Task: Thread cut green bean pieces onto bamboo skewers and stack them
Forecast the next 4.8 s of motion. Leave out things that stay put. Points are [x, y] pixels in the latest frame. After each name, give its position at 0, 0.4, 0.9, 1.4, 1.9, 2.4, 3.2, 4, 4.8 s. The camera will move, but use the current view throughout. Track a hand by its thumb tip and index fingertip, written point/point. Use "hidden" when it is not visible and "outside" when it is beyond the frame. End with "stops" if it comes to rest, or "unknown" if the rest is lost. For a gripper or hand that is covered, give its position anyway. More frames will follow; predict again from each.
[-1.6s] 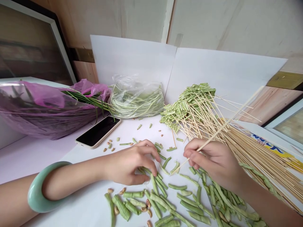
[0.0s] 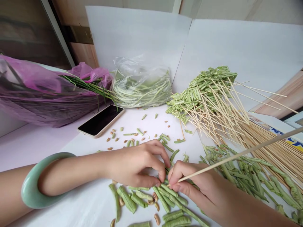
bamboo skewer: [225, 161] [225, 164] [225, 173] [223, 170] [222, 151] [226, 141] [230, 161] [225, 151] [226, 134]
left hand: [162, 187]/[163, 189] [164, 180]/[163, 186] [163, 184]/[163, 185] [163, 181]/[164, 186] [164, 178]/[166, 181] [165, 190]/[153, 179] [160, 197]/[161, 188] [161, 194]/[163, 190] [142, 194]/[134, 187]
right hand: [173, 180]/[175, 190] [177, 179]/[178, 191] [176, 180]/[179, 191] [175, 177]/[177, 191] [174, 174]/[175, 189] [180, 178]/[184, 193] [181, 185]/[185, 199] [178, 184]/[184, 202] [179, 179]/[184, 188]

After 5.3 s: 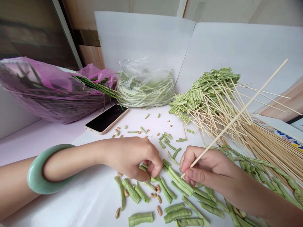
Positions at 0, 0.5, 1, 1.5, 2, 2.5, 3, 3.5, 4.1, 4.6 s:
bamboo skewer: [225, 130] [221, 144] [223, 160] [221, 159] [220, 164] [216, 170] [221, 164] [218, 171] [216, 156] [201, 142]
cut green bean piece: [182, 180] [184, 157] [176, 154] [175, 159] [173, 158] [172, 157] [175, 152] [175, 155] [172, 145] [159, 129]
cut green bean piece: [178, 183] [180, 158] [172, 153] [171, 159] [170, 158] [169, 157] [172, 151] [172, 154] [169, 144] [156, 128]
cut green bean piece with exposed seed: [148, 172] [167, 159] [168, 153] [167, 158] [166, 155] [165, 154] [168, 148] [169, 150] [166, 140] [154, 124]
left hand: [147, 180]/[152, 183] [167, 163]/[173, 158] [170, 151]/[173, 144] [170, 160]/[173, 148] [172, 157]/[169, 145] [174, 156]/[168, 145] [176, 147]/[170, 145] [178, 157]/[172, 157] [173, 144]/[169, 146] [159, 129]/[160, 132]
right hand: [182, 168]/[186, 177] [191, 153]/[191, 157] [185, 157]/[185, 158] [185, 158]/[187, 161] [185, 159]/[194, 165] [183, 164]/[191, 171] [184, 156]/[191, 160] [183, 161]/[190, 167] [189, 152]/[192, 149] [207, 137]/[201, 141]

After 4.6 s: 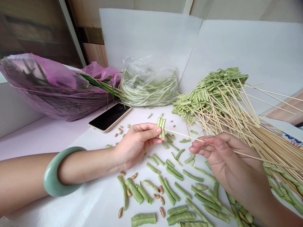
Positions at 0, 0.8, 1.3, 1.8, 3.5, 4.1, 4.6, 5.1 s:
bamboo skewer: [208, 144] [206, 159] [216, 161] [244, 128] [232, 198] [230, 154] [232, 137] [216, 147]
cut green bean piece: [163, 129] [181, 152] [191, 154] [228, 127] [201, 194] [214, 163] [218, 142] [204, 143]
cut green bean piece: [160, 128] [177, 151] [187, 153] [223, 128] [195, 192] [208, 163] [213, 142] [200, 142]
cut green bean piece with exposed seed: [159, 124] [173, 146] [181, 148] [217, 126] [188, 190] [202, 163] [208, 142] [195, 140]
slender cut green bean piece: hidden hidden hidden [170, 189] [167, 184] [170, 169] [173, 152] [163, 132]
left hand: [163, 129]/[164, 132] [181, 154]/[176, 150] [187, 162]/[184, 153] [158, 182]/[157, 170] [168, 188]/[160, 191] [168, 175]/[171, 174] [174, 154]/[173, 145] [170, 134]/[164, 132]
right hand: [215, 139]/[208, 143] [206, 155]/[201, 159] [223, 155]/[212, 161] [233, 120]/[242, 130] [211, 197]/[213, 208] [221, 146]/[221, 161] [223, 129]/[230, 141] [208, 147]/[220, 154]

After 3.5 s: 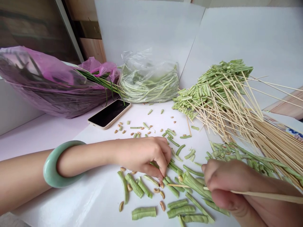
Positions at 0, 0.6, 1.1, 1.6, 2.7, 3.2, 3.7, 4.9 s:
bamboo skewer: [234, 192] [232, 148] [235, 131] [218, 141] [219, 167] [223, 170] [261, 148] [255, 182]
cut green bean piece: [201, 188] [216, 157] [220, 136] [205, 138] [189, 158] [184, 161] [243, 168] [226, 191]
cut green bean piece: [196, 187] [209, 158] [215, 137] [201, 137] [185, 157] [180, 160] [237, 172] [220, 193]
cut green bean piece with exposed seed: [188, 184] [203, 157] [209, 136] [196, 135] [180, 154] [176, 157] [229, 173] [214, 194]
slender cut green bean piece: [167, 178] [170, 164] [173, 147] [162, 127] [168, 149] [171, 155] [223, 176] [209, 195]
thick cut green bean piece: [178, 204] [178, 204] [178, 204] [178, 204] [178, 204] [178, 204] [178, 204] [183, 202]
left hand: [168, 183]/[160, 186] [168, 170]/[171, 169] [174, 149]/[173, 140] [170, 129]/[164, 128] [175, 163]/[166, 154] [177, 169]/[170, 159] [182, 156]/[179, 161] [175, 207]/[170, 204]
right hand: [212, 191]/[214, 202] [223, 140]/[223, 155] [225, 122]/[232, 135] [209, 142]/[222, 149] [197, 164]/[201, 173] [191, 162]/[198, 175] [250, 151]/[255, 160] [248, 194]/[249, 205]

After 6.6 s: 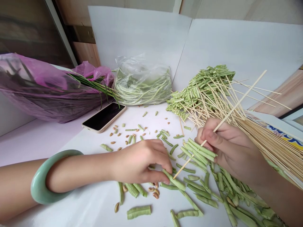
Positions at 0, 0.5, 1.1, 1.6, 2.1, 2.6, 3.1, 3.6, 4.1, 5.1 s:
bamboo skewer: [216, 129] [220, 130] [218, 143] [212, 158] [230, 125] [227, 126] [228, 129] [228, 129] [228, 130] [226, 132]
cut green bean piece: [203, 148] [203, 132] [198, 142] [179, 155] [214, 138] [210, 138] [212, 140] [211, 140] [212, 140] [209, 140]
cut green bean piece: [200, 152] [199, 133] [194, 143] [175, 155] [210, 141] [206, 140] [208, 142] [208, 142] [208, 142] [205, 142]
cut green bean piece with exposed seed: [197, 155] [194, 132] [188, 141] [171, 154] [205, 143] [203, 141] stops
slender cut green bean piece: [194, 159] [189, 133] [183, 142] [167, 154] [202, 146] [199, 143] [201, 145] stops
thick cut green bean piece: [174, 180] [160, 135] [159, 141] [162, 153] [198, 147] [196, 144] stops
left hand: [172, 186]/[173, 181] [165, 134]/[161, 130] [166, 140]/[159, 139] [172, 154]/[162, 147] [166, 141]/[165, 139] [168, 167]/[179, 156] [170, 171]/[182, 163] [170, 173]/[181, 164] [170, 174]/[182, 164] [174, 190]/[183, 156]
right hand: [205, 130]/[209, 143] [213, 128]/[220, 135] [202, 142]/[206, 148] [187, 158]/[189, 166] [217, 120]/[221, 136] [213, 125]/[214, 136] [212, 128]/[217, 139] [214, 128]/[218, 140] [213, 130]/[217, 141] [209, 131]/[214, 142]

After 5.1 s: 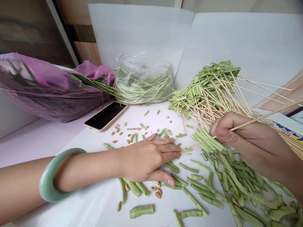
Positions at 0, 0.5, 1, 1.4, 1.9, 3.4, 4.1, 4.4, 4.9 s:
bamboo skewer: [232, 130] [232, 131] [234, 132] [234, 132] [232, 132] [239, 126] [239, 124] [234, 125] [239, 127]
cut green bean piece: [214, 139] [214, 140] [216, 141] [216, 141] [215, 140] [220, 147] [220, 145] [217, 147] [219, 146]
cut green bean piece: [210, 141] [211, 142] [212, 143] [212, 143] [211, 142] [216, 150] [217, 149] [214, 150] [216, 149]
cut green bean piece with exposed seed: [206, 142] [207, 144] [207, 144] [208, 144] [207, 144] [212, 152] stops
slender cut green bean piece: [203, 144] [203, 145] [204, 145] [204, 145] [203, 145] [210, 154] [210, 154] [208, 156] [209, 154]
thick cut green bean piece: [199, 144] [200, 145] [200, 146] [200, 146] [200, 146] [207, 157] stops
left hand: [177, 189]/[186, 155] [177, 190]/[185, 154] [176, 191]/[185, 155] [176, 192]/[185, 156] [176, 191]/[186, 157] [176, 193]/[186, 163] [174, 198]/[185, 172] stops
right hand: [214, 129]/[218, 141] [217, 130]/[222, 143] [217, 130]/[220, 142] [216, 129]/[219, 142] [215, 130]/[220, 143] [217, 130]/[225, 147] [218, 128]/[224, 143] [214, 132]/[220, 146] [216, 129]/[225, 148]

